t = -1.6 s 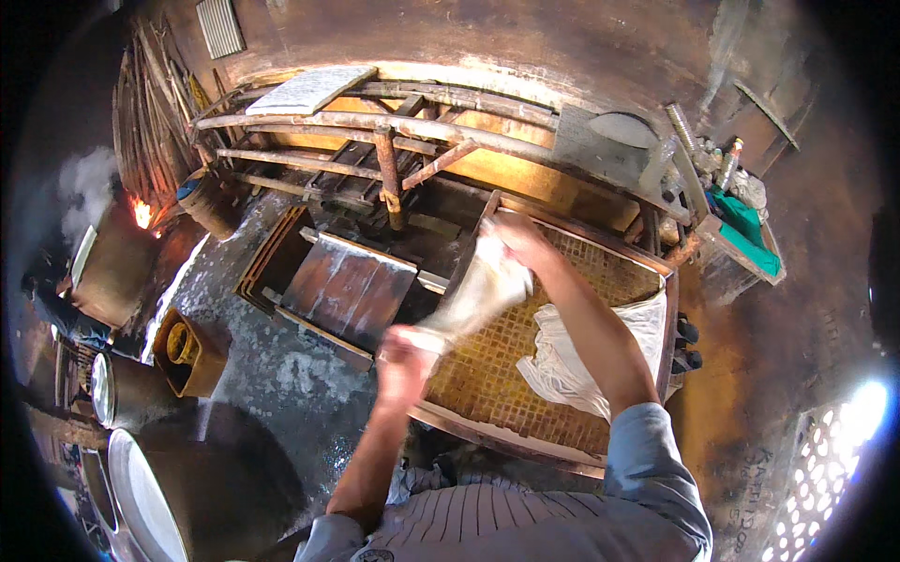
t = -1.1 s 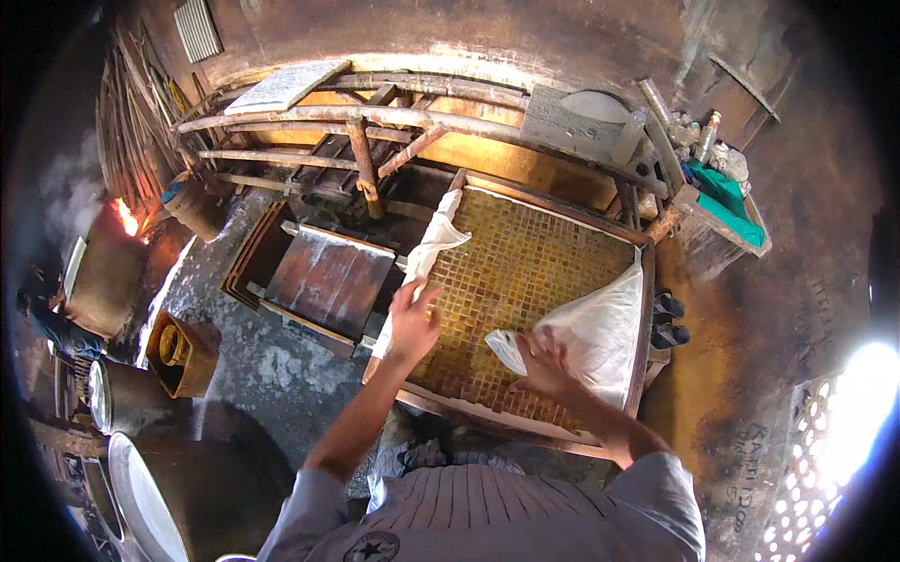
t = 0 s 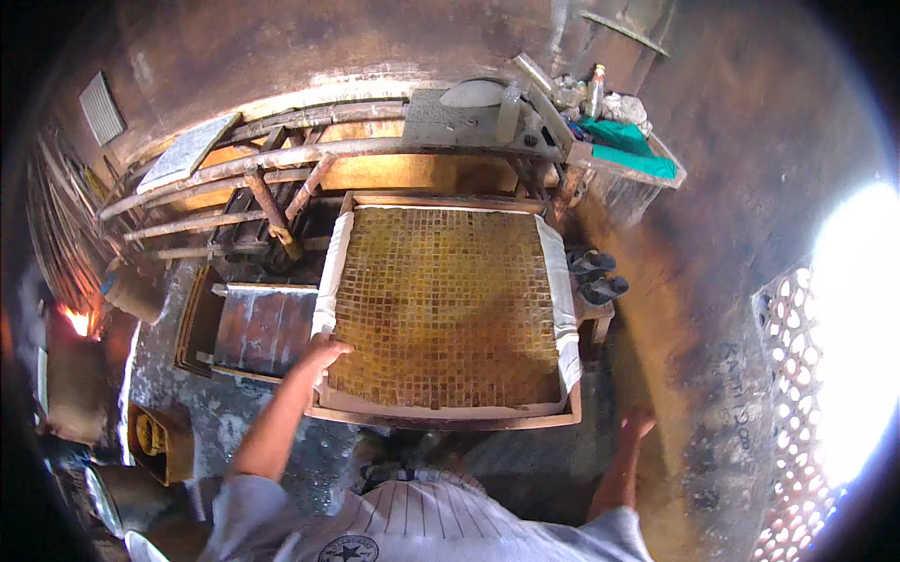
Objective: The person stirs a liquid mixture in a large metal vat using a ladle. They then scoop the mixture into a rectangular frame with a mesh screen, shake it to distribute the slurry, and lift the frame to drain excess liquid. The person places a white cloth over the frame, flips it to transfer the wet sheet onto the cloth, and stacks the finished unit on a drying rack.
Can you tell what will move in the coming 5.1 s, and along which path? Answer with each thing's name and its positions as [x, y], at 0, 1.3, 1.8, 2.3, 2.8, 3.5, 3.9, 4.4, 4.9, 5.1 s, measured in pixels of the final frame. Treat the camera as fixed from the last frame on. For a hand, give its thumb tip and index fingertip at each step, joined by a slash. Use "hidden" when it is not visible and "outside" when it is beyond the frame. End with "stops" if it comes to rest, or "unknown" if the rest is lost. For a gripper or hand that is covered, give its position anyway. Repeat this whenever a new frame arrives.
white straining cloth: [560, 302] [560, 302] [438, 313] [434, 301] [445, 268] [438, 300] [437, 346] [454, 328] [448, 321] [448, 316]
yellow woven bamboo mat: [443, 309] [248, 337] [262, 335] stops
left hand: [351, 347]/[338, 333] [233, 360]/[228, 349] [339, 326]/[345, 310] [301, 227]/[292, 230] [318, 162]/[320, 161] [327, 294]/[326, 286] [301, 441]/[315, 425] [311, 417]/[313, 410] [326, 318]/[336, 324] [314, 318]/[326, 323]
right hand: [638, 404]/[639, 403] [268, 411]/[264, 396] [564, 350]/[559, 334] [587, 243]/[590, 251] [579, 168]/[581, 164] [568, 311]/[569, 301] [614, 435]/[608, 428] [594, 421]/[592, 417] [601, 332]/[595, 333] [650, 306]/[647, 313]

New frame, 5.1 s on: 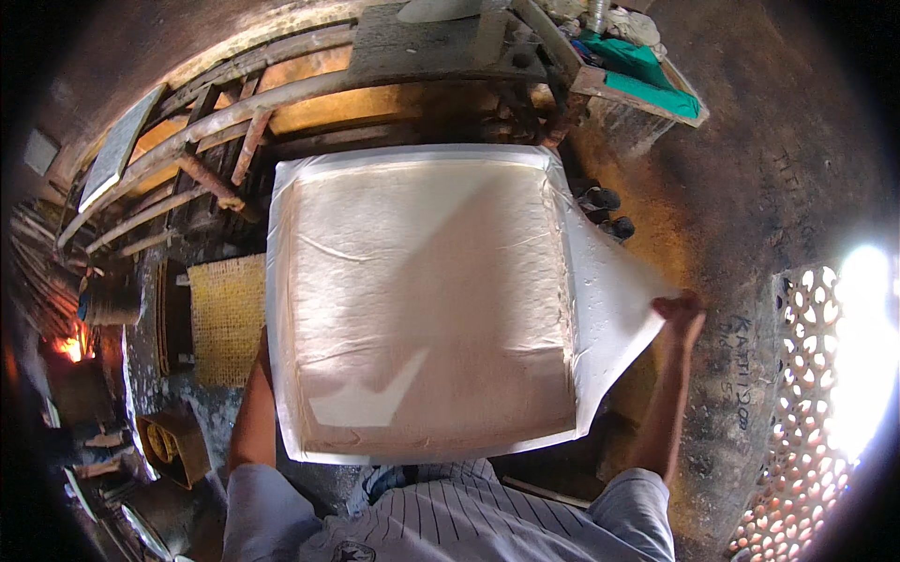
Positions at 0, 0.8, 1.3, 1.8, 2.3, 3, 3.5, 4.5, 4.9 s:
white straining cloth: [436, 302] [443, 292] [423, 265] [404, 296] stops
orange-brown wooden board with battens: [151, 323] [151, 323] [151, 323] [151, 323] [151, 321] [154, 308] [100, 361] outside [434, 318]
left hand: [280, 313]/[295, 313] [264, 452]/[271, 443] [198, 493]/[199, 499] [180, 434]/[181, 442] [163, 347]/[162, 343] [159, 333]/[160, 326] [100, 404]/[101, 377] [87, 424]/[119, 396] [269, 265]/[280, 253]
right hand: [680, 293]/[675, 299] [406, 453]/[407, 455] [298, 257]/[295, 235] [318, 341]/[321, 346] [239, 400]/[244, 399] [234, 462]/[241, 461] [217, 427]/[219, 423] outside [617, 455]/[612, 437]

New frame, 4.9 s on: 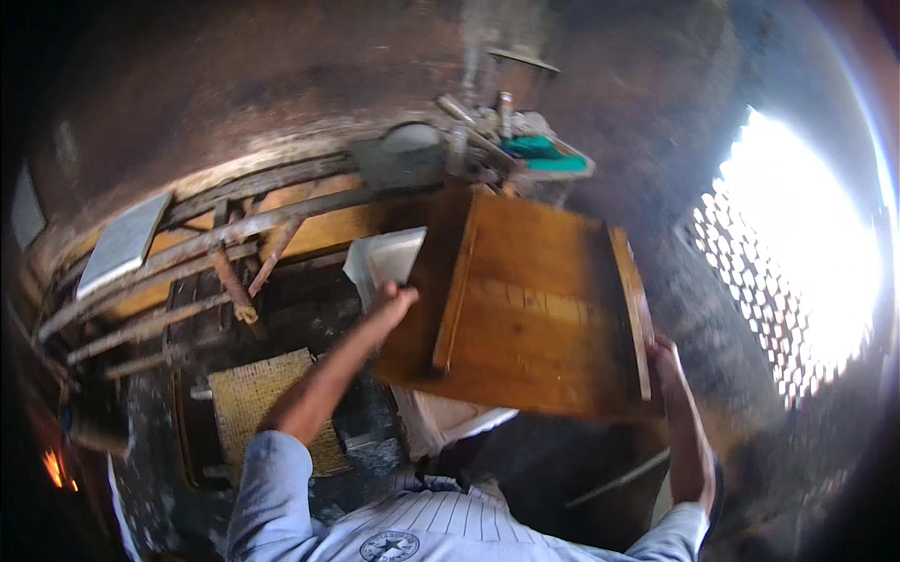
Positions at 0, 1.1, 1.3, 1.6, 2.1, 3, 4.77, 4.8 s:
white straining cloth: [387, 263] [387, 263] [387, 263] [387, 263] [387, 263] [413, 383] [505, 343] [503, 345]
orange-brown wooden board with battens: [520, 306] [484, 341] [484, 345] [486, 344] [478, 340] [482, 364] [561, 327] [560, 326]
square wooden mold with grid bottom: [479, 341] [479, 341] [479, 341] [479, 341] [479, 341] [479, 341] [519, 354] [520, 353]
left hand: [415, 295]/[408, 298] [445, 342]/[416, 323] [436, 352]/[411, 335] [444, 355]/[421, 334] [452, 383]/[426, 359] [427, 461]/[419, 459] [567, 338]/[543, 329] [588, 330]/[562, 321]
right hand: [646, 338]/[638, 340] [543, 306]/[545, 281] [548, 311]/[544, 287] [549, 309]/[545, 286] [560, 340]/[558, 311] [368, 301]/[367, 300] [623, 356]/[622, 361] [622, 357]/[621, 362]

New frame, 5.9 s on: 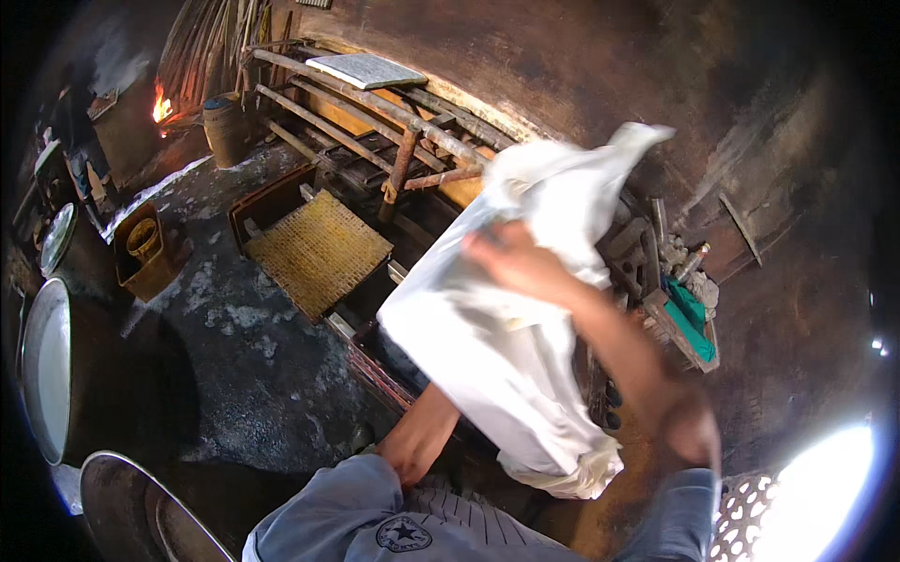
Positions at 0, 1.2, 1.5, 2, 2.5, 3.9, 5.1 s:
white straining cloth: [506, 316] [422, 409] [323, 402] [428, 228] hidden hidden [419, 324]
square wooden mold with grid bottom: [492, 323] [474, 337] [474, 337] [474, 337] [473, 327] [389, 239] [304, 244]
left hand: [475, 278]/[496, 280] [376, 406]/[400, 364] [227, 342]/[235, 333] [480, 249]/[481, 232] [402, 269]/[394, 280] [332, 242]/[340, 246] [233, 259]/[234, 260]
right hand: [465, 237]/[502, 231] [528, 457]/[546, 442] [415, 494]/[417, 488] [527, 533]/[525, 532] [568, 430]/[556, 431] [465, 177]/[476, 179] [400, 250]/[400, 252]

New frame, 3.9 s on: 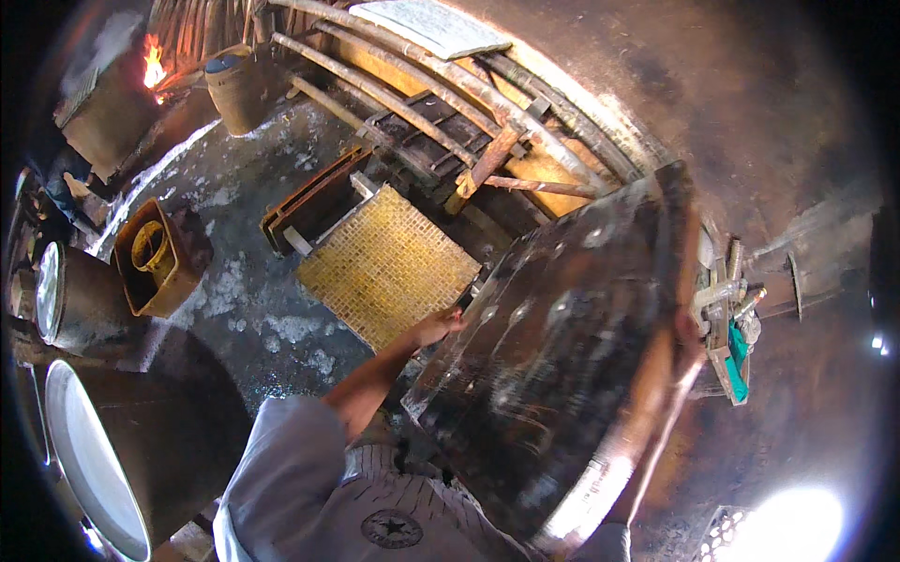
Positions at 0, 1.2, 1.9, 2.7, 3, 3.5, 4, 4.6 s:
white straining cloth: hidden [542, 390] [561, 394] [588, 418] [621, 418] [657, 468] [684, 489] [669, 497]
square wooden mold with grid bottom: [562, 358] [391, 273] [387, 262] stops
left hand: [466, 322]/[464, 311] [296, 286]/[295, 284] [474, 402]/[472, 393] [499, 492]/[481, 487] [531, 522]/[520, 512] [628, 557]/[619, 543] [690, 555]/[683, 547] [642, 540]/[630, 532]
right hand: [669, 322]/[670, 312] [524, 305]/[520, 302] [592, 281]/[585, 274] [639, 240]/[633, 240] [697, 270]/[695, 262] [741, 369]/[742, 360] [774, 426]/[773, 418] [754, 419]/[753, 412]

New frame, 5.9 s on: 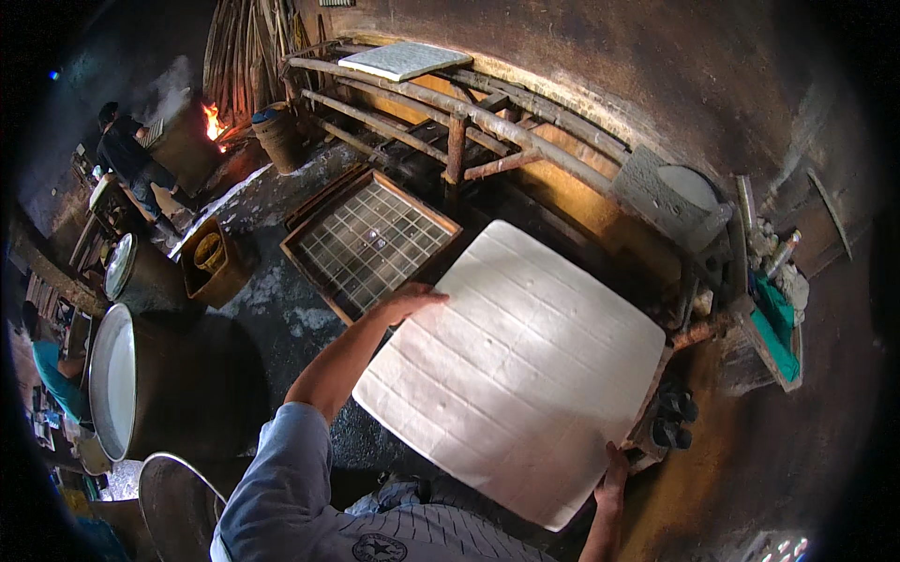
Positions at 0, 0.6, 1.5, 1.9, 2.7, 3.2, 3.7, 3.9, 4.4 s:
white grid-embossed tofu slab: [513, 368] [504, 352] [244, 214] [213, 165] [283, 76] [334, 63] [340, 63] [339, 52] [339, 52]
left hand: [447, 298]/[440, 297] [464, 301]/[462, 292] [206, 206]/[204, 219] [178, 168]/[176, 171] [257, 71]/[259, 71] [320, 53]/[322, 55] [328, 53]/[331, 54] [334, 40]/[333, 34] [304, 136]/[312, 141]
right hand: [611, 447]/[611, 438] [610, 379]/[625, 377] [307, 181]/[316, 182] [259, 139]/[266, 145] [320, 65]/[325, 70] [359, 59]/[366, 67] [357, 63]/[366, 70] [330, 74]/[338, 78] [220, 200]/[221, 201]

